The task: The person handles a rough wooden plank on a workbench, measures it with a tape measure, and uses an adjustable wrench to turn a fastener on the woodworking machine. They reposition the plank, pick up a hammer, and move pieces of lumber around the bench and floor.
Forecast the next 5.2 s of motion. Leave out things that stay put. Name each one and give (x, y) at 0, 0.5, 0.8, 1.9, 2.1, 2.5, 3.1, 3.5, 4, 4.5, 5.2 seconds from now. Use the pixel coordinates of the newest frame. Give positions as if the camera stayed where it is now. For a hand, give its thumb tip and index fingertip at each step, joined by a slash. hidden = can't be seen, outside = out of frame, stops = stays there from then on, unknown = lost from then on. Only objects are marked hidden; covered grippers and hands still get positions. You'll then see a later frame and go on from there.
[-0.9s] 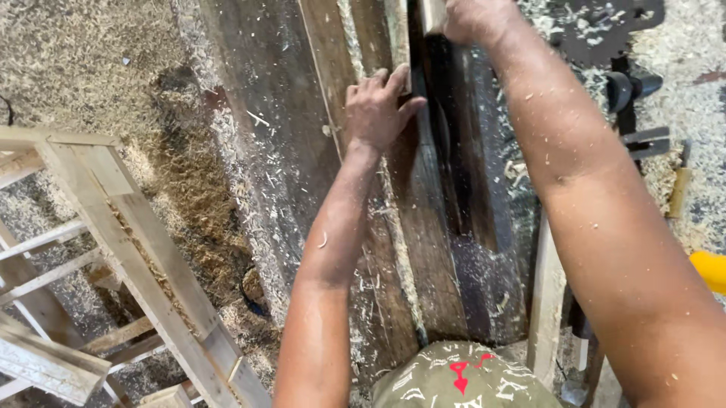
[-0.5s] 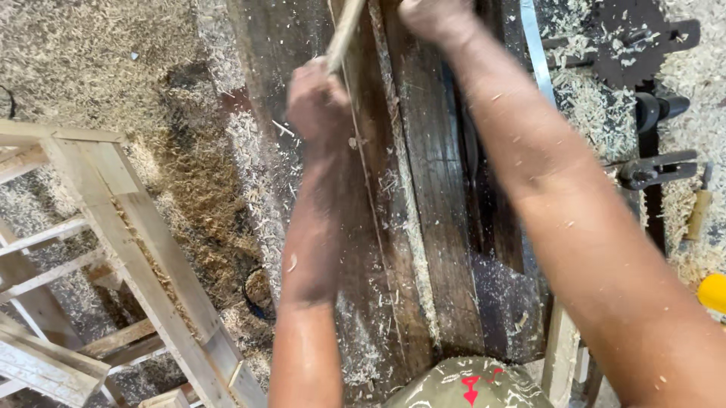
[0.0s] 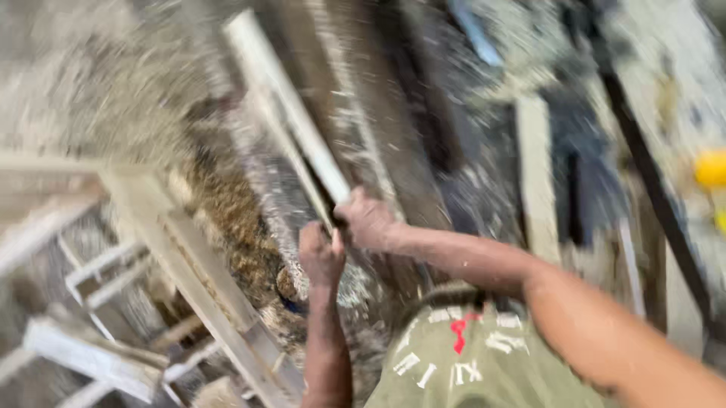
thin wooden offcut strip: (294, 159) (296, 213) (292, 216) (330, 299) (374, 377) (457, 382) (575, 389) (623, 407) outside hidden hidden
pale squared wooden batten: (288, 109) (304, 181) (304, 181) (304, 181) (304, 181) (304, 181) (304, 181) (304, 181) (304, 181) (304, 181) hidden
left hand: (336, 228)/(328, 229) (351, 298)/(324, 285) (333, 288)/(312, 277) (383, 365)/(360, 363) outside outside outside/(541, 401) outside outside outside/(531, 405) outside
right hand: (351, 227)/(342, 216) (485, 322)/(486, 321) (540, 288)/(543, 277) (549, 302)/(551, 305) (529, 360)/(532, 359) outside outside outside outside outside (498, 345)/(492, 341)

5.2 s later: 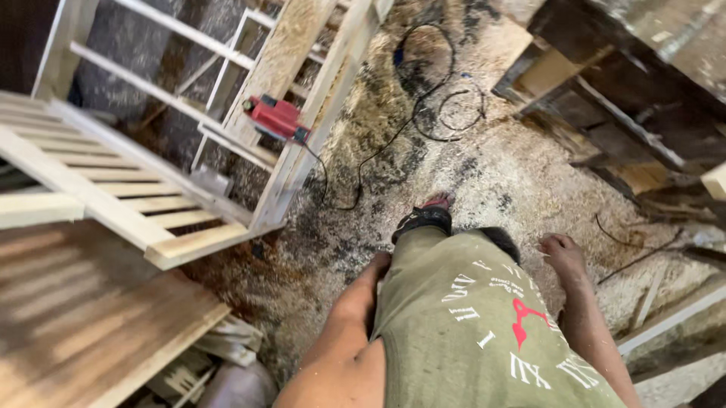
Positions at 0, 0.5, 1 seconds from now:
left hand: (403, 258)/(400, 265) (325, 170)/(311, 170) (272, 95)/(261, 102)
right hand: (543, 231)/(536, 229) (565, 226)/(561, 227) unknown

